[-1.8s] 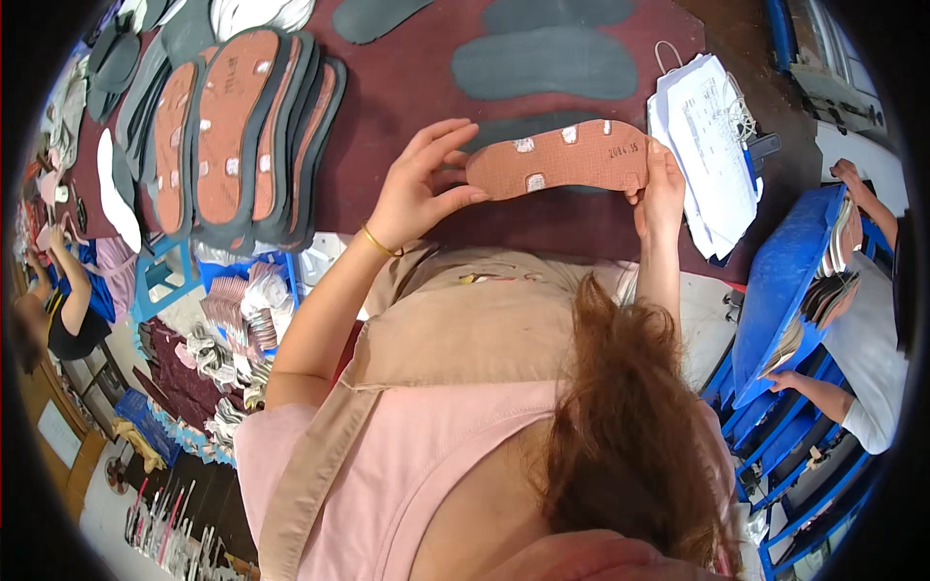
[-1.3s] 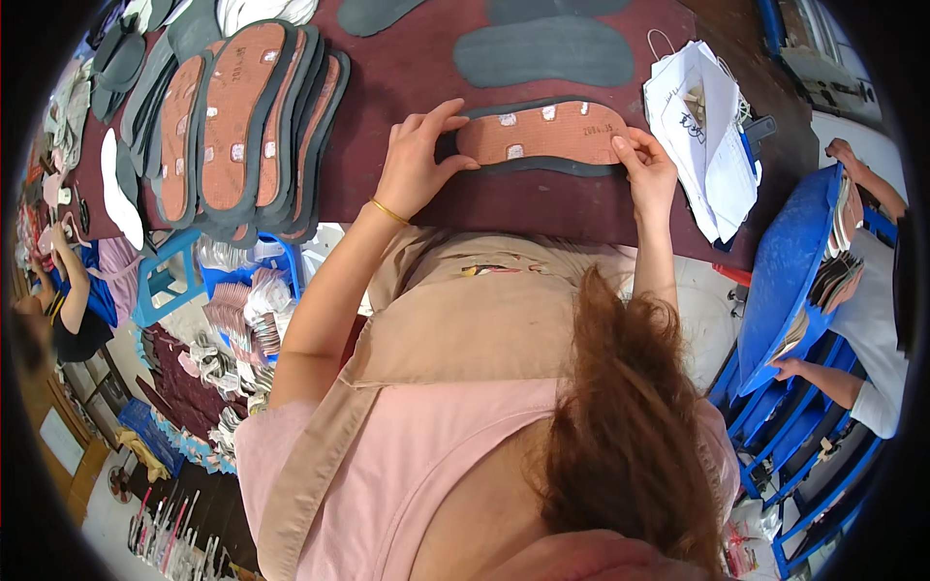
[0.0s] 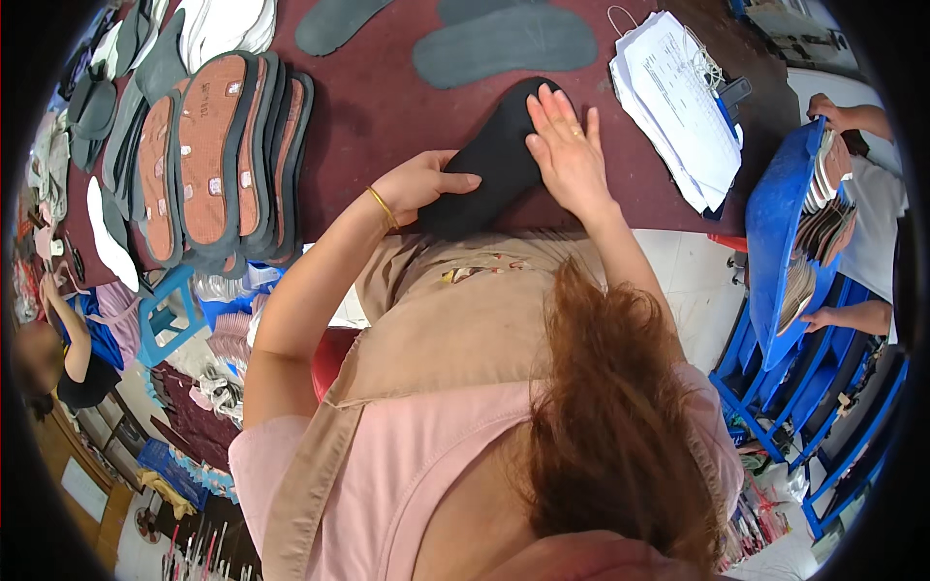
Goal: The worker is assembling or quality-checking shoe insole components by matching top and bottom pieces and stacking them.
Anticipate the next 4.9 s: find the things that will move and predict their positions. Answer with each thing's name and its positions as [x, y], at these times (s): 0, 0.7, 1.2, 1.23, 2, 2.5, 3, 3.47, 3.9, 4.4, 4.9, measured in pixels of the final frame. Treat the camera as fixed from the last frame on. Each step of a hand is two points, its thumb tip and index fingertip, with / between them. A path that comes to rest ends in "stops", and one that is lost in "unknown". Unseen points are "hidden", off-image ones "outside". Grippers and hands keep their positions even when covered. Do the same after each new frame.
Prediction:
gray insole cover sheet: [491, 163] [222, 152] [222, 152] [222, 152] [222, 152] [222, 152] [222, 152] [222, 152] [222, 152] hidden hidden
brown insole board: hidden outside outside outside [469, 108] [466, 111] [475, 100] [373, 107] [280, 127] [193, 159] hidden
gray insole cover sheet: [503, 45] [503, 45] [484, 100] [482, 84] [479, 140] [479, 140] [473, 112] [459, 123] [428, 103] [220, 157] hidden
left hand: [483, 178]/[488, 174] [326, 123]/[312, 99] [435, 126]/[433, 91] [435, 96]/[428, 53] [411, 170]/[377, 126] [409, 173]/[397, 125] [479, 142]/[483, 107] [431, 117]/[472, 110] [388, 119]/[438, 101] [182, 148]/[167, 127] [166, 157]/[195, 160]
right hand: [525, 144]/[530, 104] outside outside outside [556, 79]/[563, 71] [548, 87]/[556, 77] [498, 69]/[512, 28] [492, 131]/[468, 82] [428, 229]/[404, 170] [302, 153]/[321, 119] [250, 109]/[316, 76]

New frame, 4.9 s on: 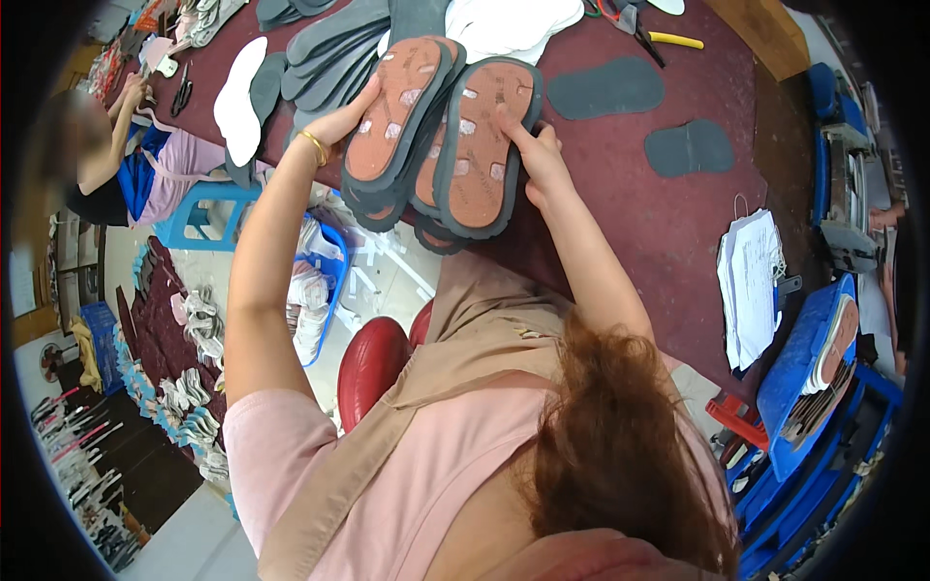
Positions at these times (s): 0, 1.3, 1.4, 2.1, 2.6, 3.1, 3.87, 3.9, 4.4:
stack of assembled insoles: [439, 142] [515, 176] [516, 173] [519, 187] [557, 206] [578, 221] [582, 239] stops
left hand: [383, 84]/[383, 109] [400, 117]/[404, 120] [428, 129]/[406, 112] [440, 122]/[465, 147] [537, 113]/[539, 154] [591, 127]/[589, 155] [587, 141]/[583, 163] [582, 141]/[579, 160] [553, 165]/[578, 164]
right hand: [496, 114]/[530, 125] [624, 201]/[591, 183] [615, 201]/[585, 186] [578, 187]/[605, 161] [598, 271]/[614, 245] [714, 196]/[720, 199] [598, 200]/[580, 153] [595, 200]/[576, 151] [666, 286]/[656, 253]

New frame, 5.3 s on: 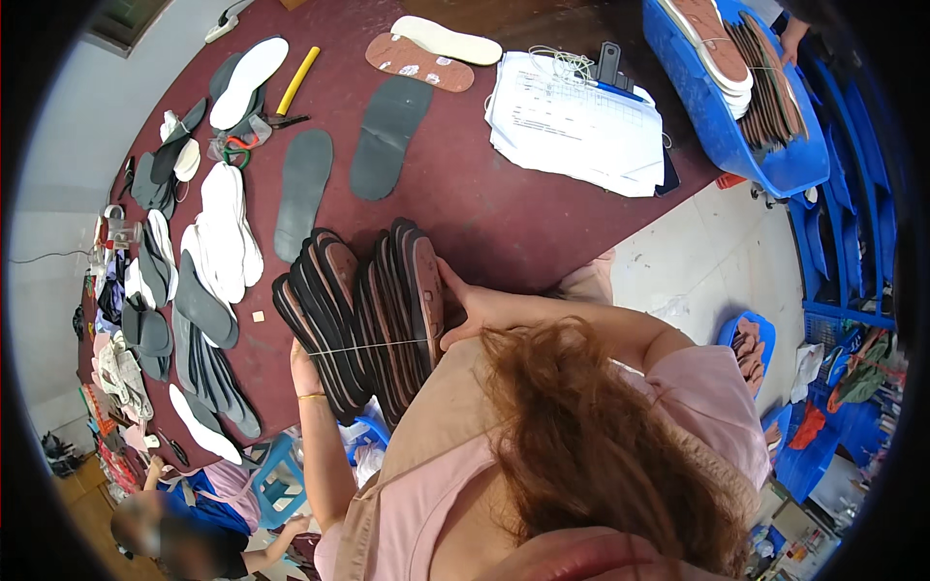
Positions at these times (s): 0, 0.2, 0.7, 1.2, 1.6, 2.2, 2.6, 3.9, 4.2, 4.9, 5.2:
stack of assembled insoles: [363, 320] [363, 320] [372, 321] [389, 317] stops
brown insole board with white back: [448, 41] [448, 41] [448, 41] [448, 41] [448, 41] outside [226, 168] [283, 202] [291, 197] [293, 182] [287, 162]
gray insole cover sheet: [302, 193] [302, 193] [302, 193] [302, 193] [302, 193] [307, 173] [266, 231] [266, 231] [266, 231] [269, 193] [271, 184]
creased gray insole cover sheet: [389, 137] [389, 137] [389, 137] [393, 120] [382, 139] [369, 182] stops
left hand: [304, 330]/[315, 315] [291, 330]/[316, 313] [294, 321]/[323, 316] [394, 163]/[389, 138] [381, 195]/[379, 170] [313, 217]/[307, 190] [240, 166]/[247, 153] [289, 250]/[245, 224] [288, 254]/[277, 222] [316, 203]/[303, 178] [302, 187]/[294, 161]
right hand: [442, 338]/[439, 253] [472, 242]/[482, 189] [492, 176]/[498, 170] [423, 109]/[420, 97] [422, 104]/[423, 92] [469, 12]/[482, 9] [269, 176]/[265, 159] [327, 139]/[334, 126] [326, 141]/[335, 127] [320, 192]/[310, 164] [312, 129]/[313, 122]

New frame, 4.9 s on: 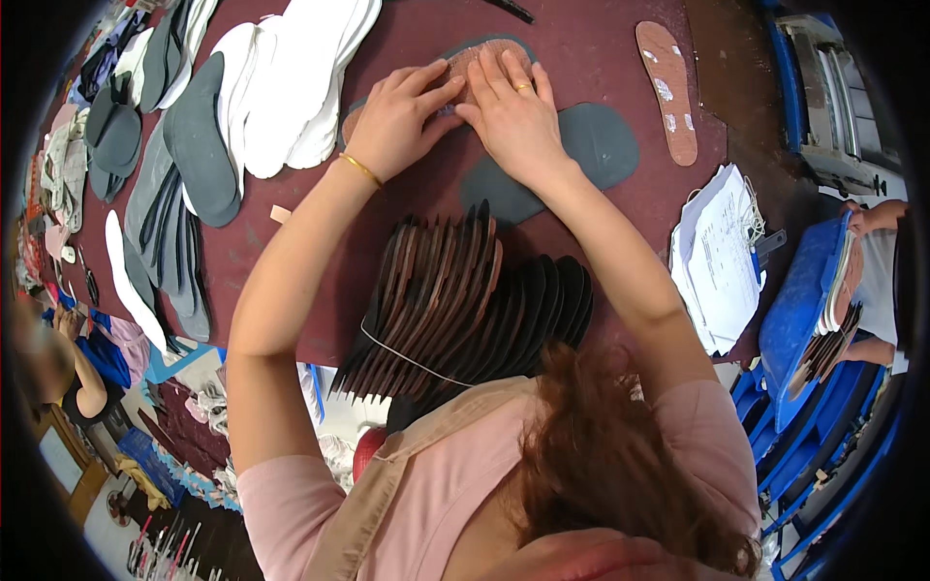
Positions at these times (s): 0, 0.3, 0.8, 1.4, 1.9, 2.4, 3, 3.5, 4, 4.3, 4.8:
brown insole board with white back: [458, 80] [476, 51] [636, 35] [501, 61] [393, 105] stops
gray insole cover sheet: [458, 94] [489, 90] [664, 193] [599, 174] [366, 89] stops
brown insole board: [668, 92] [668, 92] [668, 92] [668, 92] [668, 92] [668, 92] [668, 92] [668, 92] [668, 92] [657, 86] [570, 102]
creased gray insole cover sheet: [567, 157] [567, 157] [567, 157] [567, 157] [541, 162] [582, 182] [662, 208] [689, 135] [637, 134] [554, 142] [559, 176]
left hand: [451, 118]/[462, 79] [456, 91]/[468, 51] [607, 85]/[619, 35] [571, 159]/[583, 76] [484, 118]/[473, 82] [562, 106]/[546, 97] [503, 208]/[535, 215] [642, 172]/[686, 195] [554, 104]/[565, 91] [474, 134]/[452, 92] [497, 132]/[493, 98]
right hand: [462, 108]/[476, 67] [541, 48]/[539, 36] [675, 46]/[659, 39] [607, 11]/outside [569, 110]/[581, 93] [595, 141]/[613, 89] [714, 248]/[717, 256] [741, 227]/[741, 225] [705, 153]/[713, 132] [657, 81]/[685, 76] [652, 90]/[663, 79]

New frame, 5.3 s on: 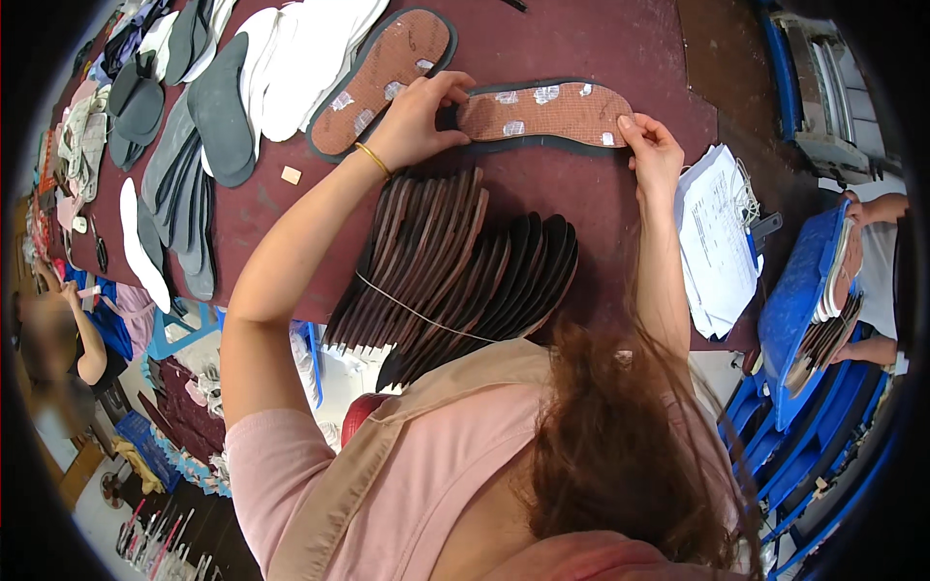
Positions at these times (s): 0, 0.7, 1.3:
brown insole board: [543, 113] [551, 111] [593, 105]
creased gray insole cover sheet: [541, 144] [541, 144] [583, 125]
left hand: [462, 138]/[469, 85] [457, 143]/[480, 103] [532, 111]/[553, 94]
right hand: [622, 119]/[629, 118] [609, 121]/[619, 119] [651, 101]/[673, 87]

